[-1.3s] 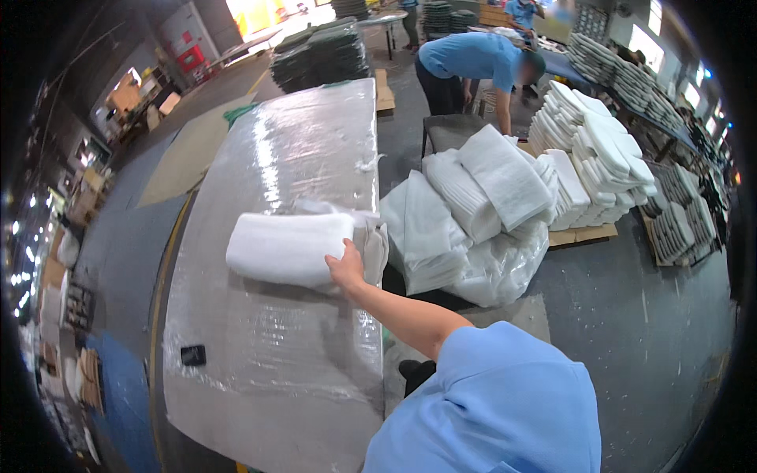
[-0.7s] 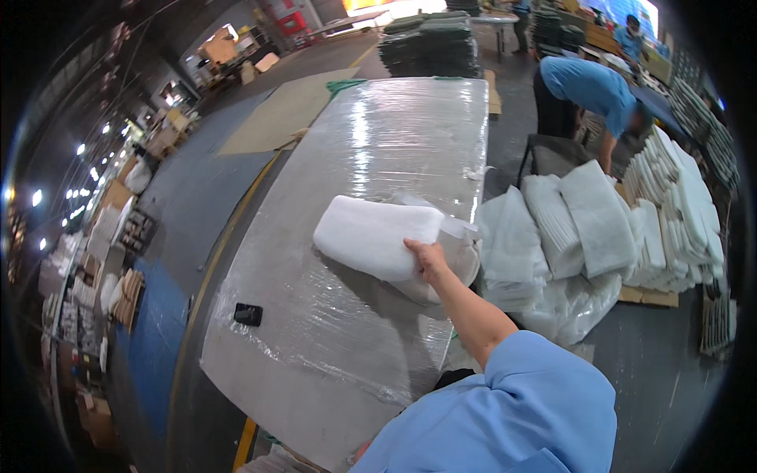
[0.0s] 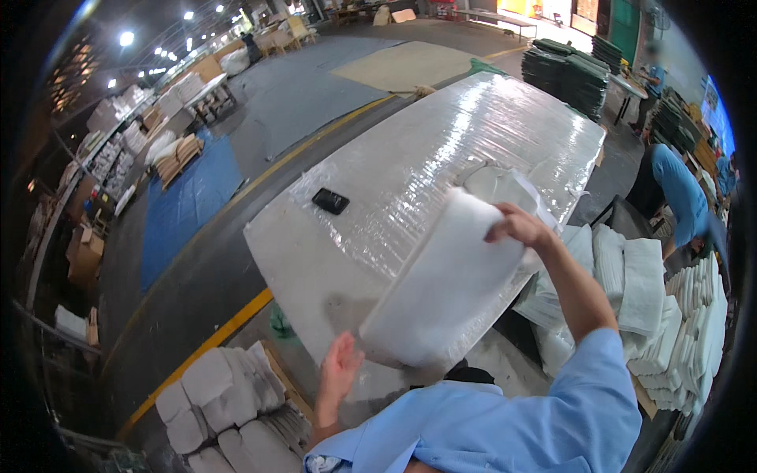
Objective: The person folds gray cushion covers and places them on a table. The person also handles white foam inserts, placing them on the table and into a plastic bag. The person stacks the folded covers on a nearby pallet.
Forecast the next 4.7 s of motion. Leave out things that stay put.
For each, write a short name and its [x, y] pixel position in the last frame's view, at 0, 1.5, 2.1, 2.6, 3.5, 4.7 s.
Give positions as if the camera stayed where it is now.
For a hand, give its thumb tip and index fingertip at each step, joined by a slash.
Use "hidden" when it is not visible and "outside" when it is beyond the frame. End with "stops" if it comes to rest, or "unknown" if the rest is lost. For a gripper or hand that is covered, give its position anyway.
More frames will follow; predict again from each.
white foam insert: [444, 281] [413, 331] [417, 330] [413, 334] [427, 344] [418, 346]
left hand: [363, 355]/[348, 335] [364, 367]/[384, 369] [352, 357]/[336, 343] [334, 337]/[327, 338] [380, 361]/[366, 337] [395, 367]/[395, 348]
right hand: [491, 240]/[480, 227] [483, 292]/[477, 292] [478, 295]/[475, 295] [470, 300]/[469, 301] [476, 304]/[476, 308] [520, 172]/[519, 172]

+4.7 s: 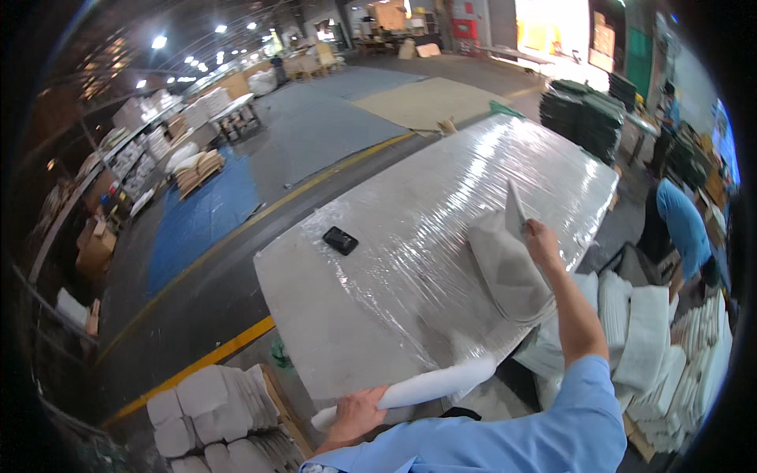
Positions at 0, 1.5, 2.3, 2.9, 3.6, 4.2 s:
white foam insert: [408, 391] [400, 415] stops
gray cushion cover: [511, 254] [386, 364] [401, 367] [403, 378] [400, 417] [398, 421]
left hand: [383, 410]/[385, 392] [331, 353]/[317, 331] [343, 379]/[362, 353] [356, 366]/[372, 355] [371, 389]/[383, 392] [387, 417]/[401, 402]
right hand: [523, 227]/[521, 226] [433, 360]/[429, 360] [455, 348]/[454, 344] [457, 356]/[458, 353] [391, 385]/[386, 392] [389, 398]/[407, 388]

